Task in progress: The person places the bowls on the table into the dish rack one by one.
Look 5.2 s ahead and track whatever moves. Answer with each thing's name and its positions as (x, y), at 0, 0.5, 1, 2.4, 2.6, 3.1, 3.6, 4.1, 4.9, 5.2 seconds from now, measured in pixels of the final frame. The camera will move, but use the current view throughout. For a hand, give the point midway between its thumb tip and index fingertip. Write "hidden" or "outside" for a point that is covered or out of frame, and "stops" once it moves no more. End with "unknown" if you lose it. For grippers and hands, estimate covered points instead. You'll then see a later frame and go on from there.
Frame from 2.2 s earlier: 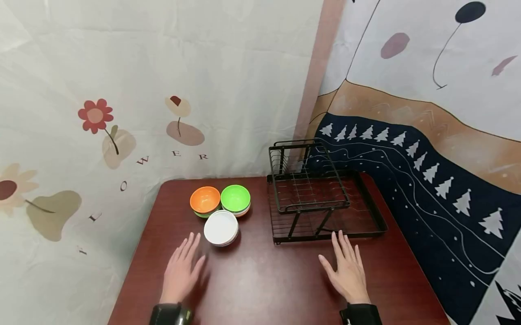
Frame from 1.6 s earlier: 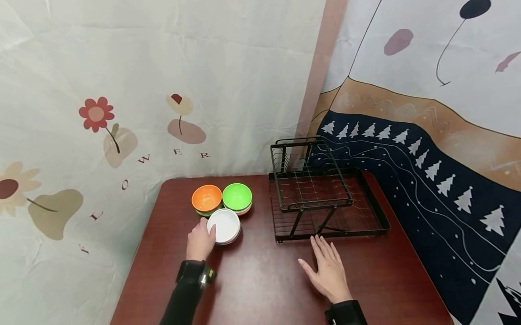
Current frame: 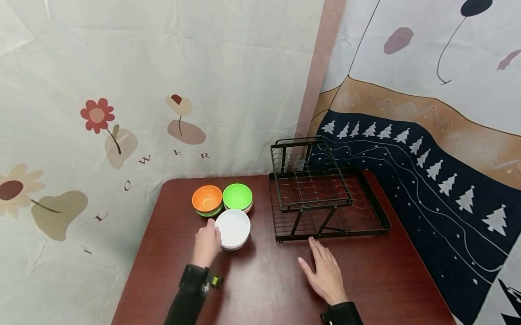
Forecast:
white bowl: (233, 227) (251, 249) (266, 262) (275, 260) (282, 257) (315, 250) (371, 250) (383, 250) (360, 196) (348, 184)
left hand: (217, 229) (234, 248) (250, 258) (264, 259) (265, 259) (240, 265) (228, 268) stops
right hand: (306, 250) (288, 248) (276, 244) (289, 243) (296, 242) (333, 238) (396, 244) (410, 243) (371, 182) (352, 171)

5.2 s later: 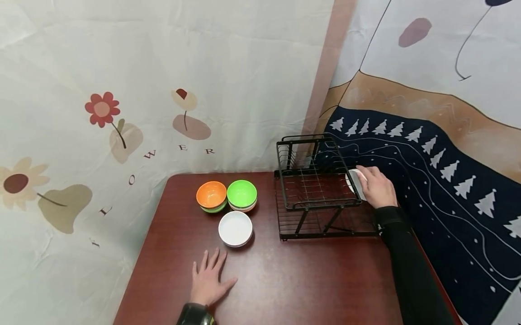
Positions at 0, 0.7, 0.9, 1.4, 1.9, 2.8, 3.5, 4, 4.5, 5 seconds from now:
white bowl: (356, 183) (340, 178) (340, 179) (339, 180) (337, 178) (335, 185) (338, 186) (332, 190) stops
black two-tier wire dish rack: (328, 191) (328, 191) (327, 191) (325, 193) (315, 201) (307, 205) stops
right hand: (361, 171) (344, 174) (347, 175) (342, 177) (339, 179) (333, 190) (333, 193) (331, 190) (333, 185) (334, 184)

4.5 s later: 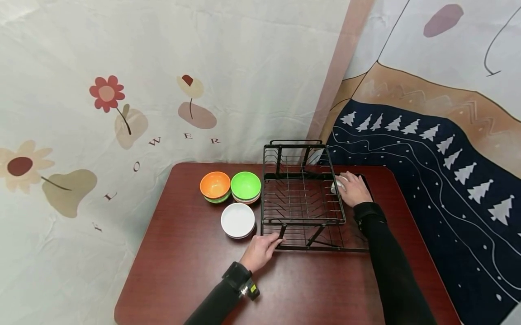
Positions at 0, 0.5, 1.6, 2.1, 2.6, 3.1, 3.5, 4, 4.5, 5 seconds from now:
left hand: (284, 243) (285, 243) (257, 254) (241, 253) (237, 247) (225, 221) (224, 218) (223, 217) (222, 216) (218, 214)
right hand: (340, 182) (342, 181) (356, 226) (344, 261) (336, 276) (332, 278) (332, 277) unknown

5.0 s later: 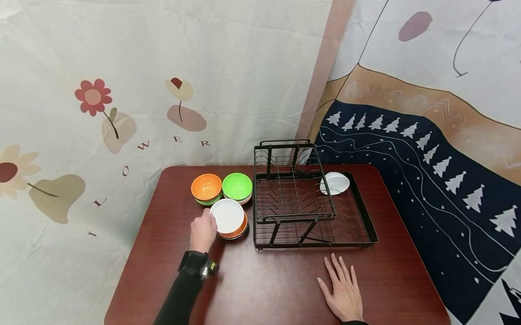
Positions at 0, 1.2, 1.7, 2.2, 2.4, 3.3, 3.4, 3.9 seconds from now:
white bowl: (227, 216) (247, 251) (261, 254) (276, 268) (278, 269) (316, 258) (326, 256) (353, 249)
left hand: (211, 216) (233, 248) (247, 249) (261, 260) (264, 263) (245, 257) (235, 256) (215, 250)

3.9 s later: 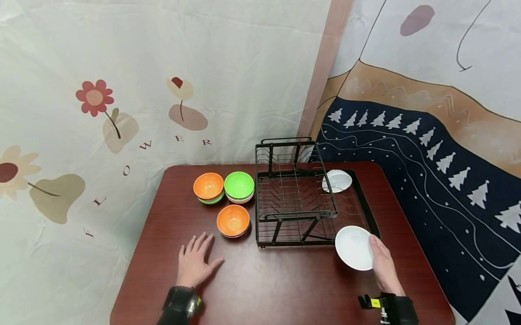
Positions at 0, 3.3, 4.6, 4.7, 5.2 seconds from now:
white bowl: (356, 247) hidden (304, 182) stops

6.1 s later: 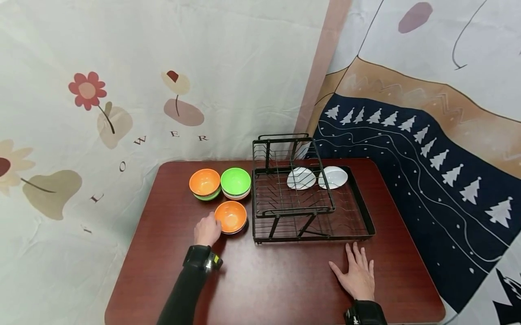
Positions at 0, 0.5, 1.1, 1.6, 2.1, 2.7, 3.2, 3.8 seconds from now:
orange bowl: (230, 217) (226, 213) (235, 234) (246, 247) (258, 252) (277, 263) (277, 263) (315, 249)
left hand: (216, 220) (213, 213) (223, 234) (235, 246) (246, 247) (264, 256) (266, 257) (246, 252)

